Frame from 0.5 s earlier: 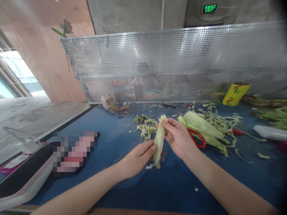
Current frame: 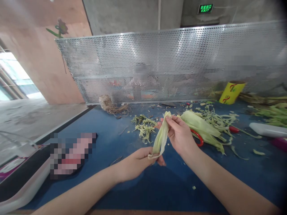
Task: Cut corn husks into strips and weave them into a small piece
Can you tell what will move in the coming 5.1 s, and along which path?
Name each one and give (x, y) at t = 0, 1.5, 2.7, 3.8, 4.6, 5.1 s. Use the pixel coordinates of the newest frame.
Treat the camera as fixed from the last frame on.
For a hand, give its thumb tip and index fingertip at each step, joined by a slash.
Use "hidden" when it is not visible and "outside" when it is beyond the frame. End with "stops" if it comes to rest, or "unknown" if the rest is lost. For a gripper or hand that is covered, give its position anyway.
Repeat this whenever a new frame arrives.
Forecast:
pale green corn husk piece: (161, 136) (157, 131) (161, 131) (118, 131) (122, 123) (134, 125)
small pile of green husk scraps: (144, 127) (144, 127) (144, 127) (134, 132) (135, 131) (141, 126)
left hand: (164, 155)/(165, 165) (147, 150)/(147, 162) (155, 155)/(159, 165) (119, 126)/(118, 134) (121, 125)/(124, 130) (144, 135)/(143, 134)
right hand: (166, 117)/(170, 119) (167, 117)/(171, 118) (168, 116)/(174, 115) (118, 161)/(117, 164) (143, 144)/(140, 146) (149, 132)/(147, 135)

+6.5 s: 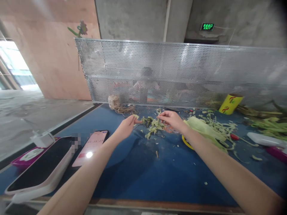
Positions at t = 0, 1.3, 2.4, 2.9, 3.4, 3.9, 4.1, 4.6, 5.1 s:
pale green corn husk piece: (136, 118) (143, 117) (157, 129) (166, 124) (174, 118) (175, 119) (175, 120) (171, 126) (171, 126)
small pile of green husk scraps: (153, 125) (160, 122) stops
left hand: (138, 118)/(138, 123) (140, 119)/(144, 124) (142, 131)/(143, 138) unknown
right hand: (159, 117)/(159, 119) (161, 128)/(161, 130) (158, 139)/(158, 141) (165, 128)/(165, 131) (167, 133)/(166, 133) (166, 136)/(163, 137) (167, 136)/(163, 135) (165, 135)/(162, 135) (167, 137)/(164, 142)

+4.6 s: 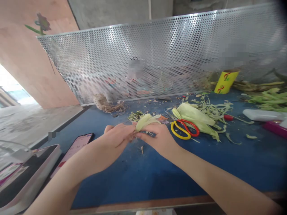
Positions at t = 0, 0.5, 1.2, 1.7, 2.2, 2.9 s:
pale green corn husk piece: (145, 122) (141, 123) (150, 122) (145, 123) (155, 153) (154, 144)
left hand: (127, 138)/(135, 138) (135, 134)/(135, 147) (140, 123)/(138, 140) (135, 112)/(125, 130) (141, 126)/(137, 138) (141, 132)/(135, 145)
right hand: (136, 135)/(132, 135) (135, 137)/(132, 143) (139, 133)/(132, 128) (138, 154)/(135, 145) (138, 134)/(137, 126) (138, 139)/(135, 129)

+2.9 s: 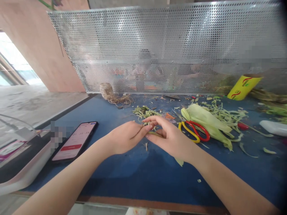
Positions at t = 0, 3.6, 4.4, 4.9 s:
pale green corn husk piece: (164, 143) (174, 150) (176, 148) (167, 147)
right hand: (147, 135)/(144, 124) (150, 124)/(147, 125) (150, 125)/(146, 123) (150, 122)/(144, 120)

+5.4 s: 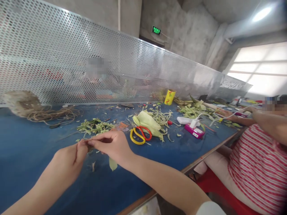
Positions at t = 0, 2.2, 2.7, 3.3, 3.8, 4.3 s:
pale green corn husk piece: (112, 162) (121, 161) (122, 160) (114, 158) (117, 154) (111, 148)
left hand: (87, 142)/(87, 157) (93, 148)/(99, 153) unknown
right hand: (87, 144)/(86, 142) (89, 148)/(88, 147) (89, 147)/(90, 144) (97, 136)/(98, 138) (95, 142)/(97, 142) (97, 140)/(98, 141)

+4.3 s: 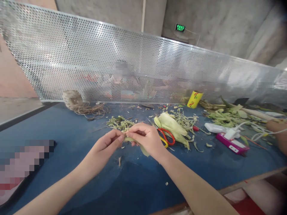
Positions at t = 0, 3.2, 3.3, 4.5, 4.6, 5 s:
pale green corn husk piece: (138, 145) (129, 139) (128, 139) (135, 155) (136, 154) (141, 158)
right hand: (127, 136)/(127, 136) (128, 138)/(127, 137) (128, 138)/(127, 137) (132, 136)/(127, 139) (131, 136)/(127, 138) (126, 134)/(131, 132)

